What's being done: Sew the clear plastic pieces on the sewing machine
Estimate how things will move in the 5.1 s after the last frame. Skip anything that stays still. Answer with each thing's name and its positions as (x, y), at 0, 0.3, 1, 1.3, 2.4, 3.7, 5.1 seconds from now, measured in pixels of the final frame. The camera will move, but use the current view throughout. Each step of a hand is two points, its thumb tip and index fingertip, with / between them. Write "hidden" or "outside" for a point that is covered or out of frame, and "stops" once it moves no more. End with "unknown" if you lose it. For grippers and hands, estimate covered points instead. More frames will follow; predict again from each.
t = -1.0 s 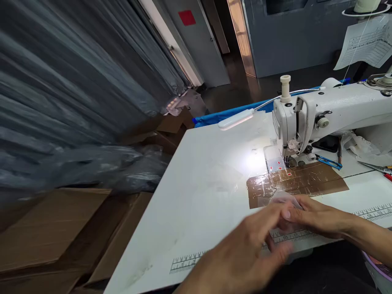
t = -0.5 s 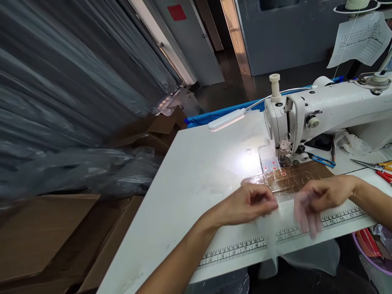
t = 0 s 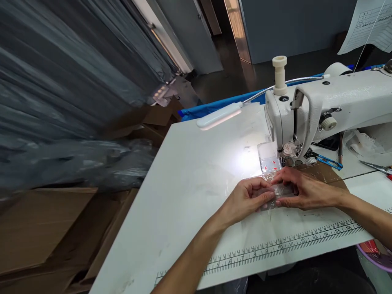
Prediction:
clear plastic piece: (277, 194) (281, 190) (276, 190) (275, 190) (264, 203) (280, 191) (299, 223)
left hand: (279, 194)/(273, 193) (268, 183)/(262, 183) (247, 169)/(245, 173) (244, 167)/(238, 174) (261, 193)/(256, 197) (282, 235)/(280, 224) (277, 199)/(285, 184)
right hand: (277, 204)/(272, 187) (287, 183)/(293, 184) (287, 167)/(290, 173) (292, 166)/(291, 172) (271, 199)/(274, 208) (305, 170)/(309, 171) (295, 221)/(285, 216)

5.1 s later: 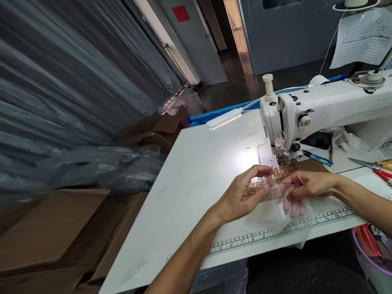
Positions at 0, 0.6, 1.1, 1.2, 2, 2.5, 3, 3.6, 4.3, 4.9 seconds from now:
clear plastic piece: (288, 206) (276, 183) (272, 178) (273, 178) (281, 181) (268, 182) (269, 181) (268, 179) (269, 181) (266, 182)
left hand: (269, 186)/(277, 175) (265, 179)/(263, 182) (249, 162)/(245, 173) (248, 162)/(245, 172) (257, 175)/(256, 169) (261, 187)/(263, 178) (260, 174)/(253, 164) (260, 171)/(249, 164) (260, 177)/(252, 165) (256, 172)/(250, 164)
right hand: (284, 204)/(277, 202) (281, 176)/(282, 172) (278, 161)/(284, 167) (279, 159)/(284, 165) (291, 164)/(299, 167) (272, 180)/(274, 179) (282, 178)/(274, 175) (285, 176)/(276, 172) (286, 176)/(275, 175) (288, 184)/(277, 186)

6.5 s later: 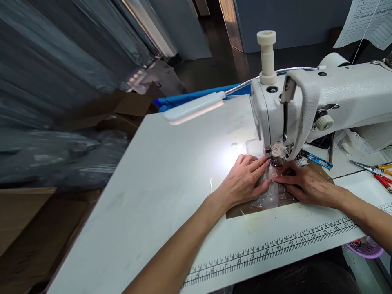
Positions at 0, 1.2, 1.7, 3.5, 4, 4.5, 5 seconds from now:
clear plastic piece: (271, 186) (271, 179) (270, 172) (260, 164) (268, 173) (274, 177) (270, 176)
left hand: (270, 179)/(271, 164) (273, 187)/(273, 179) (272, 179)/(271, 170) (239, 149)/(233, 141) (267, 182)/(266, 183) (272, 187)/(273, 189) (274, 189)/(277, 187)

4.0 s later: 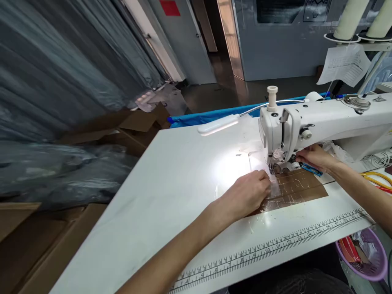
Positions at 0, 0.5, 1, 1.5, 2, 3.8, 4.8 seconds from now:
clear plastic piece: (268, 178) (273, 182) (269, 180) (269, 179) (267, 177) (260, 165) (262, 163)
left hand: (267, 185)/(266, 188) (271, 189)/(273, 192) (273, 190)/(275, 189) (272, 191)/(274, 193) (274, 195)/(275, 196) (268, 190)/(269, 177) (274, 187)/(268, 160)

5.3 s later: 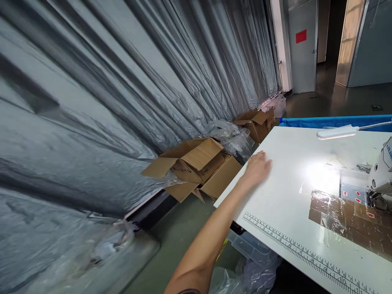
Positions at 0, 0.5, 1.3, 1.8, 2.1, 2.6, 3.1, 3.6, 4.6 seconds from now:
clear plastic piece: hidden (279, 180) (316, 159) (312, 157) (300, 164) (299, 166) (307, 170) outside (382, 228)
left hand: (272, 162)/(269, 157) (277, 180)/(274, 182) (304, 136)/(305, 145) (299, 138)/(303, 142) (284, 149)/(286, 151) (284, 149)/(285, 155) (294, 156)/(291, 159) (361, 221)/(344, 216) (348, 194)/(339, 206)

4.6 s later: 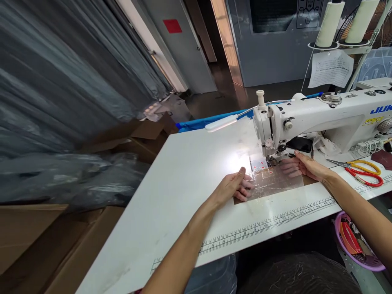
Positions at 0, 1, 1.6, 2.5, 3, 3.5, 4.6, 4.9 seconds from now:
clear plastic piece: (274, 178) (266, 179) (263, 178) (261, 182) (260, 183) (262, 184) (268, 178) (257, 180)
left hand: (249, 168)/(251, 181) (245, 166)/(243, 169) (244, 166)/(239, 171) (246, 168)/(251, 168) unknown
right hand: (291, 150)/(281, 163) (279, 165)/(282, 169) (278, 165)/(281, 170) (270, 183)/(271, 184) (269, 173)/(272, 179) (270, 175)/(272, 178) (271, 176)/(271, 172) (257, 172)/(254, 170)

